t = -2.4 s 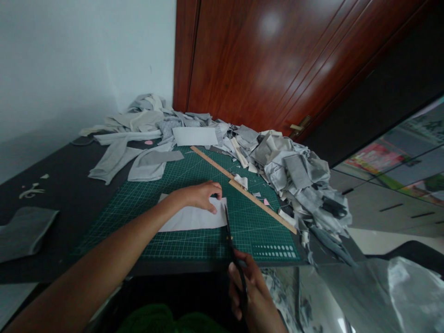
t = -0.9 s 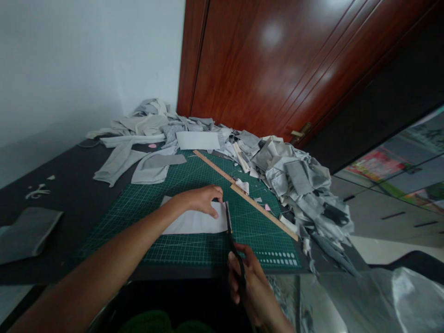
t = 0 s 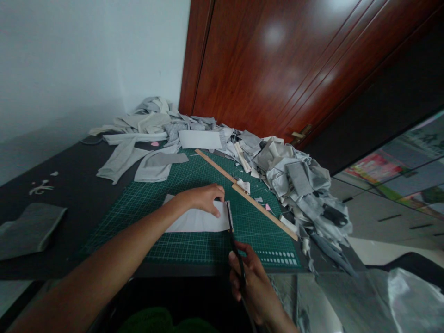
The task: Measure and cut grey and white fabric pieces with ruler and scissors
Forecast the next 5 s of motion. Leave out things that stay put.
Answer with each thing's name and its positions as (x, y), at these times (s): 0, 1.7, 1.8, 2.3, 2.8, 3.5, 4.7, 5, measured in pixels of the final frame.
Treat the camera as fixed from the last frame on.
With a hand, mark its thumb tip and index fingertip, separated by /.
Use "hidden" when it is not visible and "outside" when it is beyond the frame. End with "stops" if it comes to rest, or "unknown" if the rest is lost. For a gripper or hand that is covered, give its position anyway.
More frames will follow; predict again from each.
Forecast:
black scissors: (234, 245) (230, 264) (242, 266) (247, 277) (247, 281) (246, 272) (246, 264) (245, 259)
white rectangular fabric piece: (198, 218) (207, 219) (209, 217) (211, 216) (204, 223) stops
left hand: (217, 218)/(220, 207) (214, 215)/(222, 202) (216, 211)/(218, 198) (222, 219)/(219, 203) (221, 217)/(228, 207) (220, 217)/(230, 207) (221, 218)/(223, 206) (221, 218)/(223, 206)
right hand: (233, 251)/(232, 246) (244, 294)/(238, 285) (248, 288)/(244, 278) (264, 321)/(248, 289) (261, 325)/(246, 298) (255, 304)/(247, 284) (255, 289)/(248, 277) (250, 282)/(245, 269)

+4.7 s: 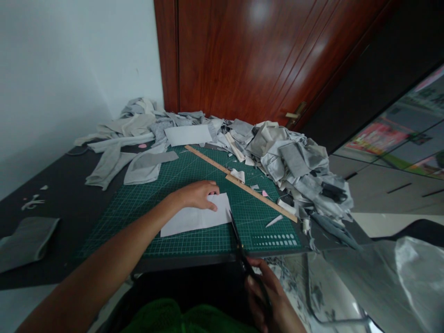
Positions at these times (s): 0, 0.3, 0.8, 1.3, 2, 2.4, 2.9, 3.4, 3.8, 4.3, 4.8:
black scissors: (241, 251) (240, 247) (239, 246) (239, 243) (236, 237) (236, 236) (236, 237) (235, 234) (234, 230) (234, 231) (262, 242)
right hand: (248, 273)/(245, 262) (244, 267)/(242, 255) (244, 268)/(243, 254) (249, 263)/(245, 255) (237, 248)/(238, 242) (238, 250)/(238, 243) (235, 253)/(237, 244) (238, 243)/(239, 238) (232, 237)/(234, 232) (231, 240)/(234, 233) (261, 253)/(261, 249)

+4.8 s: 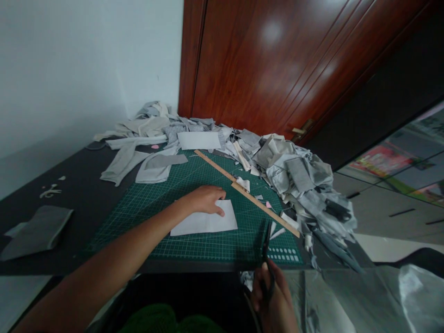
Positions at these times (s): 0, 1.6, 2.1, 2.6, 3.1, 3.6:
black scissors: (266, 253) hidden hidden hidden (221, 290) (221, 291)
white rectangular fabric piece: (205, 219) (220, 216) (222, 218) stops
left hand: (222, 216)/(221, 204) (217, 197)/(219, 190) (215, 219)/(224, 198) (215, 222)/(225, 198) stops

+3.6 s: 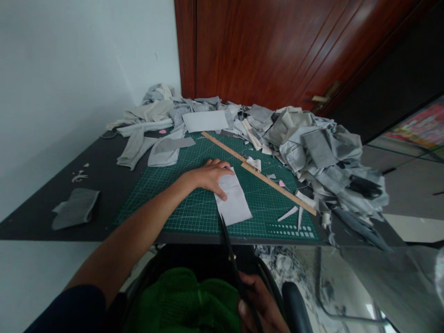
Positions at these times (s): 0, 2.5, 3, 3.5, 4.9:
black scissors: (232, 259) hidden (233, 256) (234, 253) (232, 247)

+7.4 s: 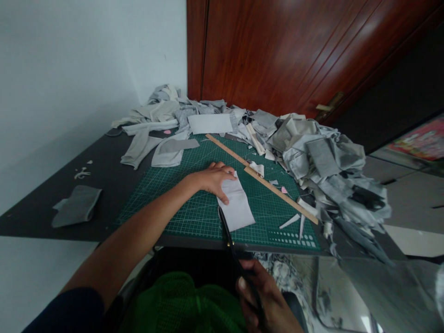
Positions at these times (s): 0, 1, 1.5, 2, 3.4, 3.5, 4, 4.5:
black scissors: (231, 247) (230, 242) (231, 241) (231, 241) (234, 237) stops
left hand: (227, 204)/(238, 183) (228, 197)/(236, 184) stops
right hand: (242, 276)/(237, 268) (239, 267)/(237, 264) (241, 265)/(238, 262) (240, 266)/(238, 262) (246, 256)/(245, 257) stops

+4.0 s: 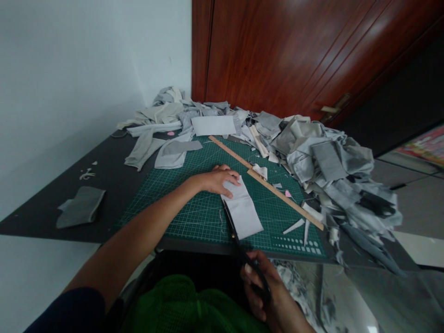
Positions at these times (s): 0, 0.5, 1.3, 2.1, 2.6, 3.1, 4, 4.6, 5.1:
black scissors: (237, 240) (236, 240) (237, 241) (237, 235) (236, 235) (235, 235) (235, 228) stops
left hand: (232, 198)/(240, 189) (232, 198)/(240, 189) (231, 196)/(239, 188) (229, 195)/(237, 188) (228, 190)/(237, 186) (228, 191)/(236, 186) (226, 188)/(234, 185) stops
right hand: (247, 262)/(247, 262) (246, 264)/(245, 264) (247, 263)/(247, 261) (247, 252)/(247, 252) (246, 255)/(246, 253) (243, 255)/(245, 253) (245, 245)/(247, 247) stops

